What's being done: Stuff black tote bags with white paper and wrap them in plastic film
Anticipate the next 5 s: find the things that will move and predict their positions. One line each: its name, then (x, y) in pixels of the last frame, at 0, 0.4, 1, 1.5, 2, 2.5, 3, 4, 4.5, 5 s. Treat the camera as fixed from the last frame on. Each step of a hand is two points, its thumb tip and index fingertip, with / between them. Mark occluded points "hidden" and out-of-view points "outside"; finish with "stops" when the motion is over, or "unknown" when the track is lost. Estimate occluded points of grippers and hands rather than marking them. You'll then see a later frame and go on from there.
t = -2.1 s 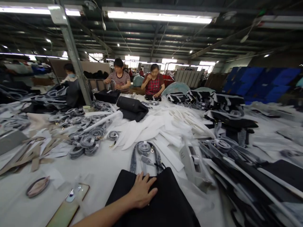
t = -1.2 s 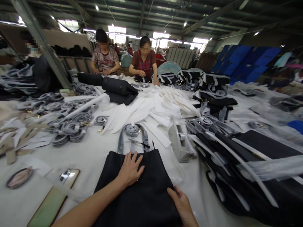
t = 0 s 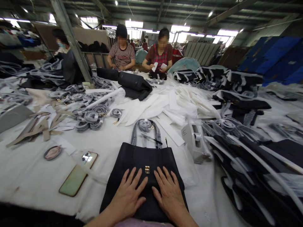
black tote bag: (145, 182) (145, 182) (145, 182) (137, 163) (139, 165) (143, 177) stops
plastic film strip: (88, 170) (88, 170) (88, 170) (88, 170) (88, 170) (88, 170) (88, 170) (88, 170) (189, 185) (200, 181)
left hand: (142, 196)/(148, 179) (141, 194)/(149, 178) (143, 182)/(149, 175) (143, 182)/(148, 175) (146, 188)/(149, 176) (139, 193)/(147, 177) (138, 192)/(146, 178) (148, 188)/(152, 172) (148, 189)/(153, 175) (149, 189)/(153, 175)
right hand: (156, 185)/(153, 171) (155, 170)/(154, 163) (146, 135)/(152, 128) (145, 133)/(145, 135) (150, 147)/(150, 145) (156, 172)/(146, 164) (154, 181)/(145, 176) (154, 184)/(146, 173) (185, 180)/(185, 187) (206, 174)/(202, 177)

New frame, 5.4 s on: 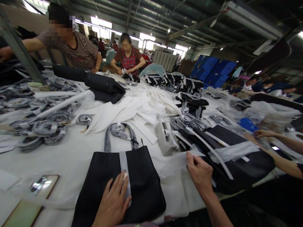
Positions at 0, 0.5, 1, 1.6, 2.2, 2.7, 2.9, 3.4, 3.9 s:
plastic film strip: (175, 163) (145, 178) (149, 176) (146, 179) (140, 178) stops
left hand: (127, 193)/(130, 177) (126, 193)/(128, 177) (129, 187)/(131, 177) (122, 197)/(128, 184) (118, 180)/(115, 192) (113, 181)/(115, 189) (106, 183)/(107, 191) (73, 191)/(77, 186) (67, 184)/(69, 181)
right hand: (187, 153)/(186, 159) (123, 178)/(125, 190) (123, 176)/(125, 184) (121, 180)/(123, 189) (118, 192)/(120, 191) (119, 184)/(113, 182) (118, 185)/(113, 182) (118, 185)/(114, 179) (118, 185)/(114, 179)

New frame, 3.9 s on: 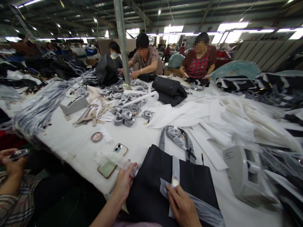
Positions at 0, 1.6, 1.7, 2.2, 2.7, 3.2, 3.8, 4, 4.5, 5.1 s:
plastic film strip: (192, 204) (105, 155) (104, 155) (121, 166) (124, 165) (167, 192) (172, 195) (173, 195) (174, 199) (176, 200)
left hand: (133, 162)/(132, 161) (58, 125)/(72, 122) (56, 125)/(71, 121) (80, 153)/(93, 150) (127, 158)/(131, 153) (174, 198)/(179, 183) (178, 203)/(184, 187) (178, 204)/(187, 191) (181, 212)/(185, 190) (182, 215)/(182, 188)

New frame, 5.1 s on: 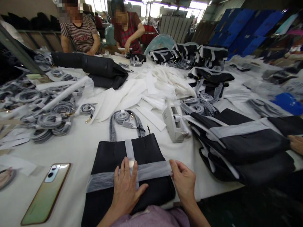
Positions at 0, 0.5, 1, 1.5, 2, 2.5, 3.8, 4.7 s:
left hand: (142, 180)/(136, 161) (140, 187)/(147, 170) (140, 186)/(147, 170) (141, 186)/(145, 168) (141, 186)/(144, 167) (141, 186)/(146, 169) (151, 192)/(156, 173) (156, 194)/(159, 174)
right hand: (171, 159)/(169, 162) (168, 159)/(165, 160) (174, 174)/(168, 165) (170, 173)/(163, 168) (163, 165)/(158, 162) (161, 169)/(156, 164) (160, 170)/(158, 168) (160, 164)/(159, 169)

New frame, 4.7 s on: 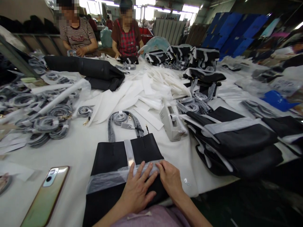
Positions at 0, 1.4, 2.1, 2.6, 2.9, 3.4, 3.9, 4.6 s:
left hand: (155, 192)/(158, 172) (155, 190)/(158, 170) (155, 188)/(157, 170) (154, 188)/(158, 170) (155, 188)/(158, 170) (155, 189)/(157, 170) (156, 191)/(157, 170) (153, 187)/(157, 165)
right hand: (159, 162)/(158, 168) (178, 149)/(175, 143) (180, 123)/(180, 127) (190, 141)/(187, 145) (185, 143)/(184, 149) (178, 160)/(181, 166) (159, 165)/(164, 170) (159, 164)/(165, 167)

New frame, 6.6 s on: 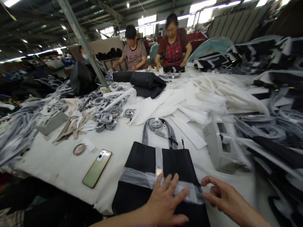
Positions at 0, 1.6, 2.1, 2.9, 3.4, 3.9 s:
black tote bag: (160, 183) (160, 183) (160, 183) (160, 183) (158, 180) (157, 177)
plastic film strip: (160, 185) outside stops
white paper strip: hidden (191, 135) (185, 127) (189, 192) (258, 199) (218, 188)
right hand: (199, 191)/(199, 187) (267, 220)/outside (190, 140)/(193, 134) (207, 188)/(201, 174) (239, 216)/(229, 206) (216, 210)/(223, 225)

